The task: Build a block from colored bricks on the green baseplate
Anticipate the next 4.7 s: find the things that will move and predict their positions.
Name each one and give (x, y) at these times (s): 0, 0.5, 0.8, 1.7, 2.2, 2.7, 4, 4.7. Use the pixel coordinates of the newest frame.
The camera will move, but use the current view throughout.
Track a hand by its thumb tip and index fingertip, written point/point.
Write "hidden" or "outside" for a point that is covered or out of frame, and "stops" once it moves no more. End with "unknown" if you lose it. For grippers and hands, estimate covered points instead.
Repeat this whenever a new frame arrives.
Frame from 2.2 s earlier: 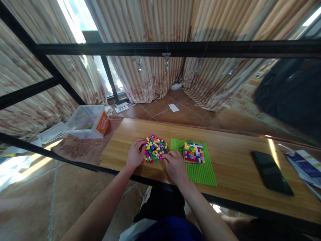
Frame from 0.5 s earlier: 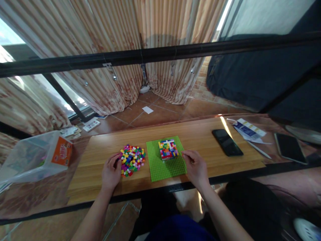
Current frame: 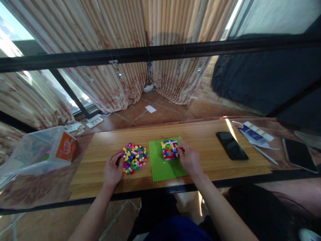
right hand: (180, 148)/(177, 141) (179, 149)/(177, 140) (179, 149)/(181, 141) (176, 145)/(178, 141) (163, 155)/(160, 153) (145, 164)/(144, 167) (179, 149)/(178, 146) (178, 147)/(179, 145)

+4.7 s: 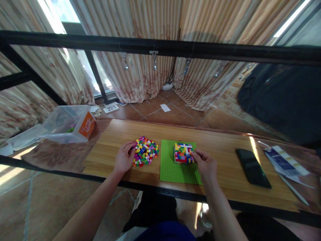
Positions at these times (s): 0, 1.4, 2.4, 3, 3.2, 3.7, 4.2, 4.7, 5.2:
small pink brick: hidden hidden (179, 162) (188, 154) (188, 155) hidden hidden hidden hidden
right hand: (192, 152)/(193, 151) (157, 158)/(154, 154) (181, 163)/(177, 162) (190, 156)/(186, 151) (190, 156)/(186, 150) (190, 154)/(189, 150) (188, 153)/(190, 148) stops

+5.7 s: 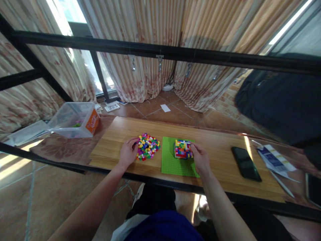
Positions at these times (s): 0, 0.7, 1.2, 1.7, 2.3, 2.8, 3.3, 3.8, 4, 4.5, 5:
small purple brick: hidden hidden hidden hidden hidden (160, 153) (193, 154) (189, 151) (190, 151) hidden hidden
right hand: (190, 145)/(188, 143) (188, 147)/(189, 144) (153, 158)/(150, 157) (153, 159)/(152, 160) (154, 157)/(151, 157) (162, 153)/(158, 152) (195, 153)/(192, 154) (190, 151)/(189, 152) (190, 152)/(189, 152) (191, 147)/(192, 148) (190, 147)/(190, 147)

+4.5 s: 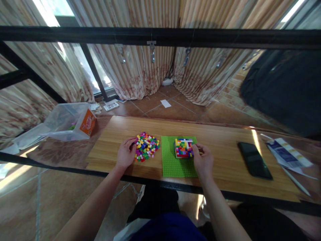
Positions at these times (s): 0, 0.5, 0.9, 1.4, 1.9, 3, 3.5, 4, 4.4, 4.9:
small red brick: hidden hidden hidden hidden (160, 159) (192, 148) hidden hidden hidden hidden
right hand: (193, 145)/(194, 146) (191, 145)/(192, 145) (201, 148)/(199, 145) (153, 158)/(152, 158) (161, 160)/(158, 161) (193, 149)/(191, 149) (195, 149)/(194, 148) (194, 148)/(195, 147) (193, 147)/(193, 146) (192, 146)/(191, 146)

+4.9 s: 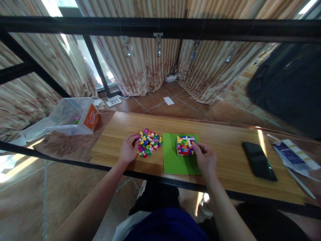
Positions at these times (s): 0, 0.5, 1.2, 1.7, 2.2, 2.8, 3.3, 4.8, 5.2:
right hand: (195, 144)/(194, 144) (196, 144)/(196, 143) (154, 150)/(152, 149) (161, 151)/(157, 150) (167, 154)/(165, 153) (196, 147)/(196, 146) (194, 147)/(196, 146) (162, 151)/(160, 153) (186, 157)/(184, 156)

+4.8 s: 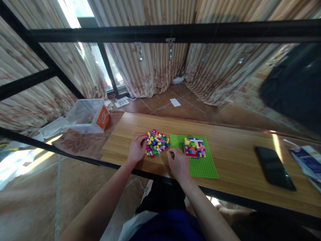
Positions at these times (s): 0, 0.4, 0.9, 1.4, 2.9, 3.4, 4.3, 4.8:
right hand: (170, 152)/(167, 154) (195, 159)/(192, 158) (201, 151)/(199, 152) (199, 151)/(196, 152) (199, 146)/(200, 143) (170, 148)/(167, 149) (166, 151)/(164, 153) (166, 152)/(164, 153)

